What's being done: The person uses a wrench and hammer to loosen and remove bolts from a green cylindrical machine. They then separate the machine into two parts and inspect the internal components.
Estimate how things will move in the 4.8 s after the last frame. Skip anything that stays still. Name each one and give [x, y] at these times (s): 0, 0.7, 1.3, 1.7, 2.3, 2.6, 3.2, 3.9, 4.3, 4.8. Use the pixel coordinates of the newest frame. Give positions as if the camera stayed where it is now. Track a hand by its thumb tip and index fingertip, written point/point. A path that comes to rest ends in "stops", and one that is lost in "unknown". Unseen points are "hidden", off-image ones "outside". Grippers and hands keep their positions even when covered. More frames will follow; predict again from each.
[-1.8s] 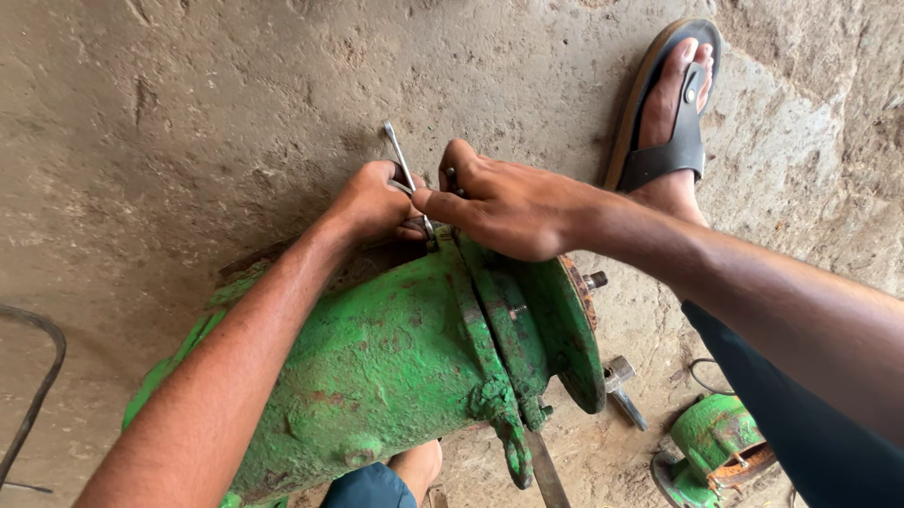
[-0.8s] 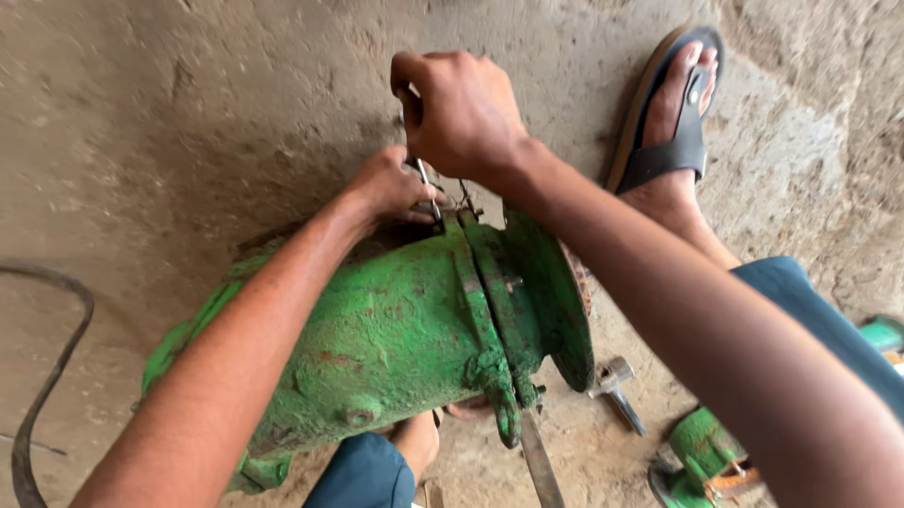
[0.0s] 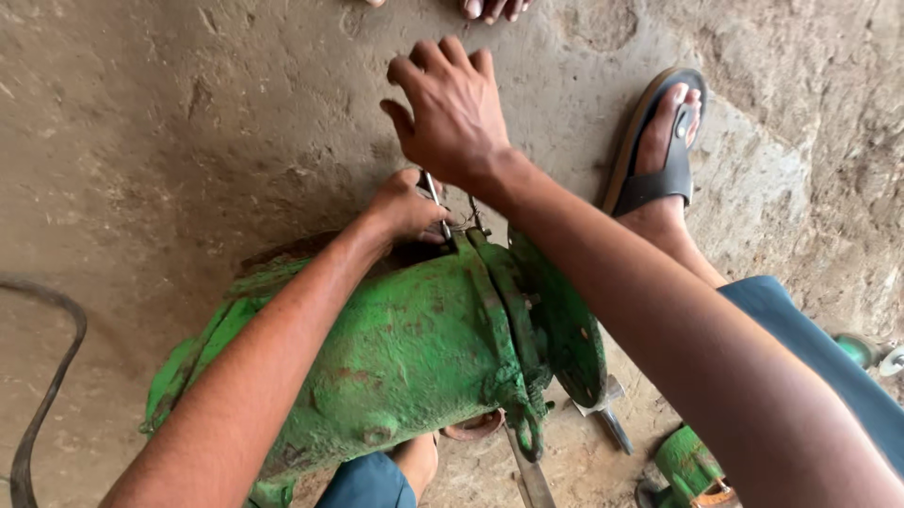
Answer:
silver wrench: [434, 195] [439, 183] [455, 178] [454, 182] [449, 186] [425, 202] [412, 205] [420, 194] [428, 196] [428, 188]
dark metal wrench: [469, 190] [473, 173] [480, 168] [478, 166] [482, 172] [489, 189] [478, 233] [479, 216] [479, 205] [479, 196]
left hand: [452, 215]/[441, 194] [456, 213]/[456, 186] [459, 204]/[463, 194] [457, 203]/[460, 190] [455, 207]/[457, 192] [436, 222]/[434, 202] [422, 225]/[420, 202] [424, 216]/[430, 205] [439, 219]/[435, 197] [438, 210]/[437, 196]
right hand: [390, 107]/[402, 86] [398, 81]/[394, 80] [395, 77]/[397, 74] [399, 80]/[432, 84] [480, 165]/[484, 161] [476, 182]/[485, 179] [463, 239]/[479, 229] [443, 213]/[449, 196] [474, 204]/[466, 194] [435, 191]/[476, 213]

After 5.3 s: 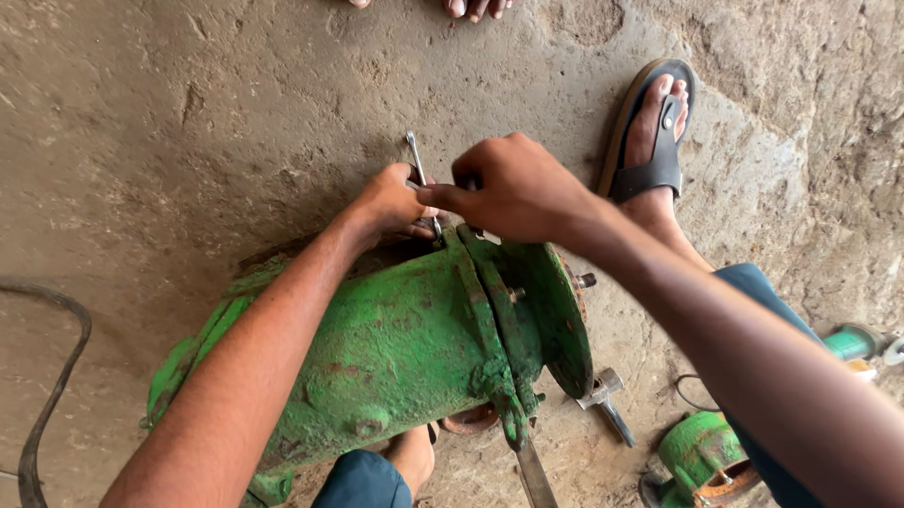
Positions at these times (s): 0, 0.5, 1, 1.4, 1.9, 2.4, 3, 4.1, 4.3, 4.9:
silver wrench: [424, 185] [407, 195] [403, 197] [405, 196] [410, 196] [407, 187] [427, 186] [415, 191] [409, 193] [401, 207]
dark metal wrench: [470, 185] [484, 208] [454, 185] [451, 183] [445, 189] [441, 180] [467, 191] [460, 202] [452, 192] [481, 197]
left hand: [436, 205]/[435, 190] [417, 218]/[414, 196] [412, 217]/[410, 195] [413, 218]/[413, 196] [420, 217]/[418, 195] [418, 211]/[416, 183] [447, 212]/[446, 189] [432, 216]/[424, 186] [420, 215]/[417, 191] [414, 228]/[406, 204]
right hand: [423, 191]/[467, 206] [474, 241]/[471, 210] [429, 175]/[452, 171] [406, 135]/[434, 165] [412, 144]/[440, 167] [433, 152]/[421, 148] [445, 155]/[449, 158] [432, 198]/[436, 192] [434, 152]/[449, 155] [473, 174]/[472, 181]

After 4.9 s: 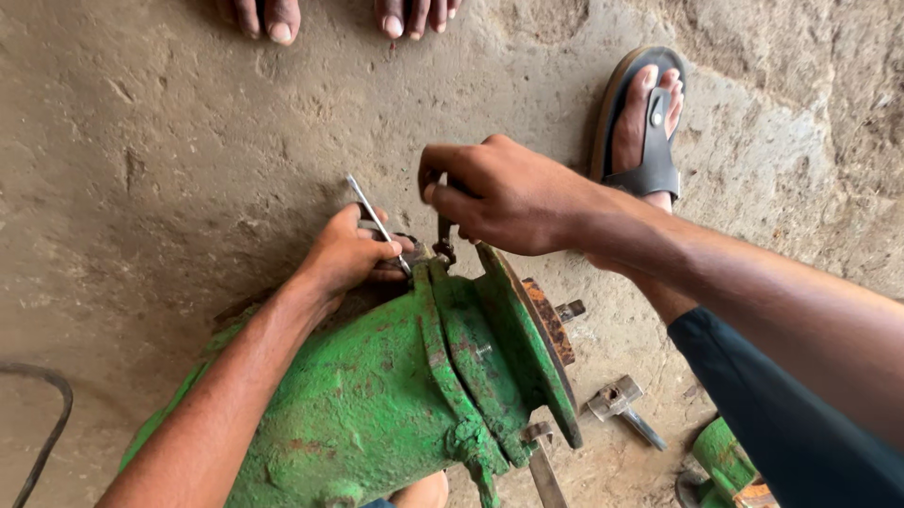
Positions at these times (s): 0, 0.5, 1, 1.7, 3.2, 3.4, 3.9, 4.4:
silver wrench: [380, 226] [381, 226] [386, 224] [392, 223] [400, 205] [407, 209] [397, 222] [388, 229]
dark metal wrench: [444, 219] [442, 237] [444, 246] hidden [459, 177] [457, 191] [450, 216] [440, 212]
left hand: [394, 247]/[385, 222] [397, 246]/[387, 217] [405, 241]/[394, 214] [412, 239]/[402, 213] [436, 223]/[427, 194] [439, 226]/[429, 200] [426, 237]/[419, 217] [400, 246]/[396, 229]
right hand: [429, 196]/[433, 201] [426, 185]/[451, 182] [417, 191]/[434, 192] [392, 222]/[416, 217] [377, 117]/[396, 113] [366, 136]/[389, 130] [359, 109]/[377, 150] [345, 94]/[366, 136]

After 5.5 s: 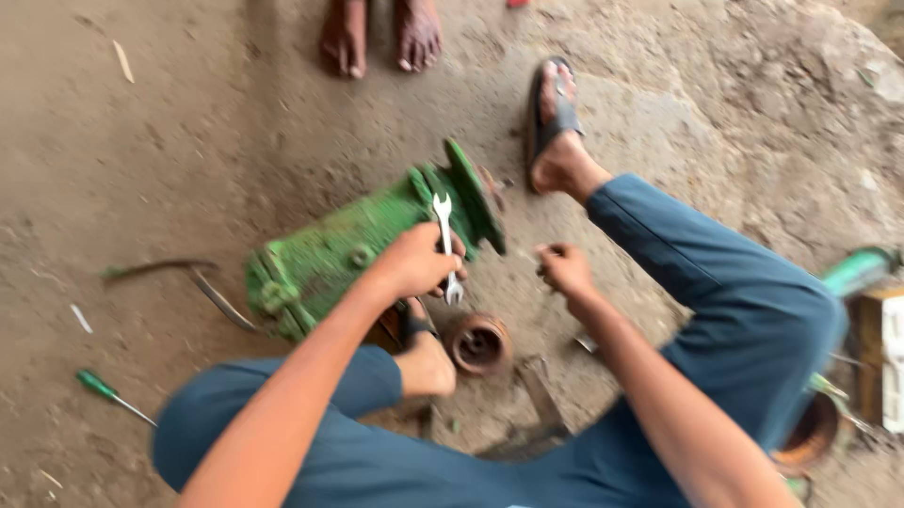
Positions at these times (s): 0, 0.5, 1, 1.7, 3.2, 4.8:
silver wrench: [448, 248] [504, 303] [509, 295] [516, 283] stops
dark metal wrench: [544, 264] hidden hidden [540, 316] stops
metal hammer: [586, 346] [586, 346] [603, 377] outside [608, 265] [631, 202]
left hand: [451, 259]/[454, 254] [480, 315]/[475, 306] [393, 316]/[386, 301] [404, 202]/[346, 189] [427, 268]/[398, 217] [428, 261]/[391, 221]
right hand: [546, 235]/[545, 243] [828, 282]/[826, 284] [607, 385]/[610, 380] [777, 407]/[764, 417] [581, 277]/[592, 276] [585, 218]/[593, 214]

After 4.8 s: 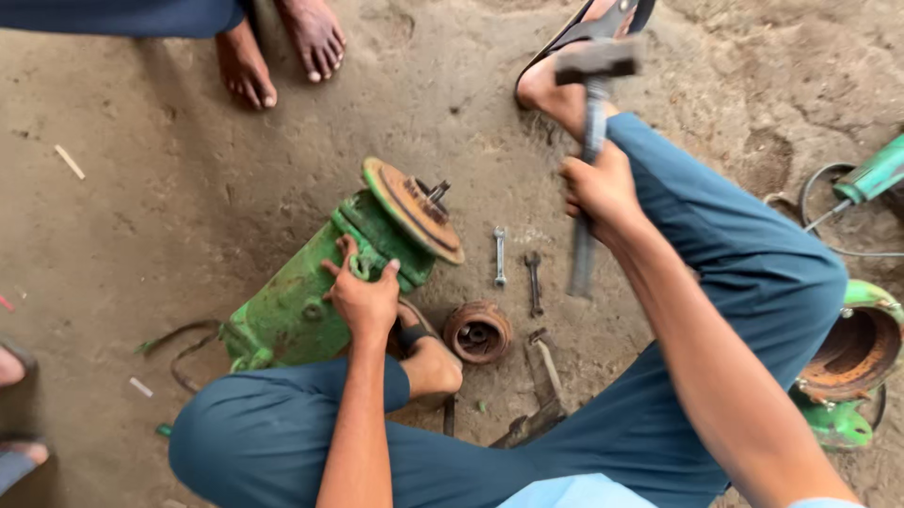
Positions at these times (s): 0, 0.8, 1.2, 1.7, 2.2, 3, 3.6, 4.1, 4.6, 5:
silver wrench: [500, 255] [500, 255] [500, 255] [500, 255] [500, 255] [500, 255] [500, 255] [498, 260] [485, 272] [473, 340]
metal hammer: [592, 148] [636, 25] [475, 110] [484, 158] [601, 48] [557, 239] [565, 231] stops
left hand: [397, 266]/[348, 236] [405, 275]/[354, 246] [405, 275]/[354, 240] [407, 285]/[359, 251] [401, 278]/[352, 244] [350, 214]/[342, 204] [342, 225]/[332, 217] [341, 280]/[340, 275] [452, 297]/[466, 301] [462, 288]/[483, 291]
right hand: [546, 179]/[553, 173] outside [474, 99]/[471, 117] [481, 163]/[479, 173] [576, 74]/[569, 79] [556, 232]/[571, 237] [533, 264]/[547, 266] [500, 278]/[517, 274] [502, 281]/[502, 241] [500, 294]/[483, 287]

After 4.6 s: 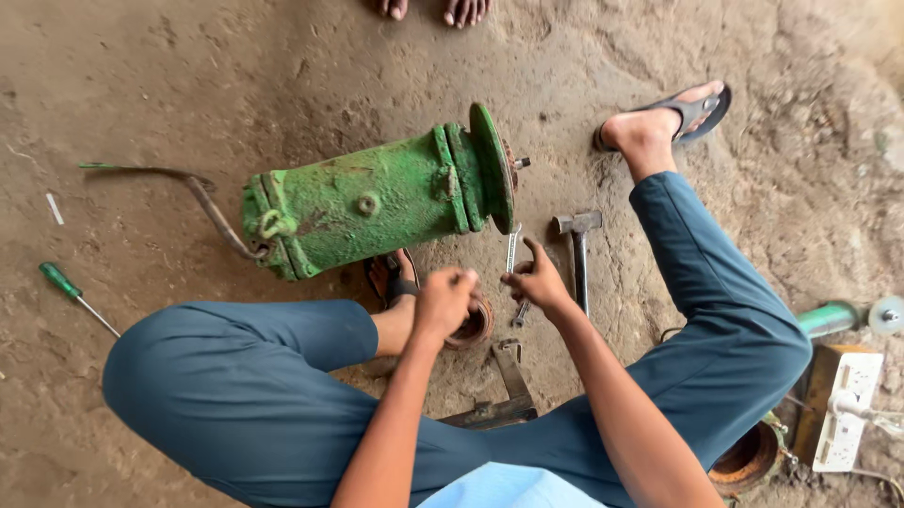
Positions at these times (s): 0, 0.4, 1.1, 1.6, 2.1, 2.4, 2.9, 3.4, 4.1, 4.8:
silver wrench: [510, 261] [495, 306] [464, 276] [466, 263] [470, 270] [470, 271] [469, 268] [468, 260] [466, 254] [468, 253]
dark metal wrench: [521, 309] [521, 309] [521, 309] [521, 309] [521, 309] [530, 302] [534, 304] [528, 260] [537, 293] [509, 268]
left hand: [471, 269]/[475, 281] [487, 265]/[495, 278] [465, 267]/[457, 264] [470, 256]/[450, 226] [471, 264]/[450, 232] [474, 288]/[448, 255] [473, 290]/[447, 258] [476, 259]/[454, 223] [478, 246]/[459, 222] [469, 248]/[449, 222]
right hand: [504, 282]/[518, 249] [515, 285]/[505, 273] [467, 294]/[466, 269] [471, 280]/[467, 259] [497, 274]/[488, 277] [513, 307]/[539, 312] [521, 299]/[530, 303] [519, 268]/[510, 261] [573, 295]/[525, 285] [507, 277]/[510, 256]

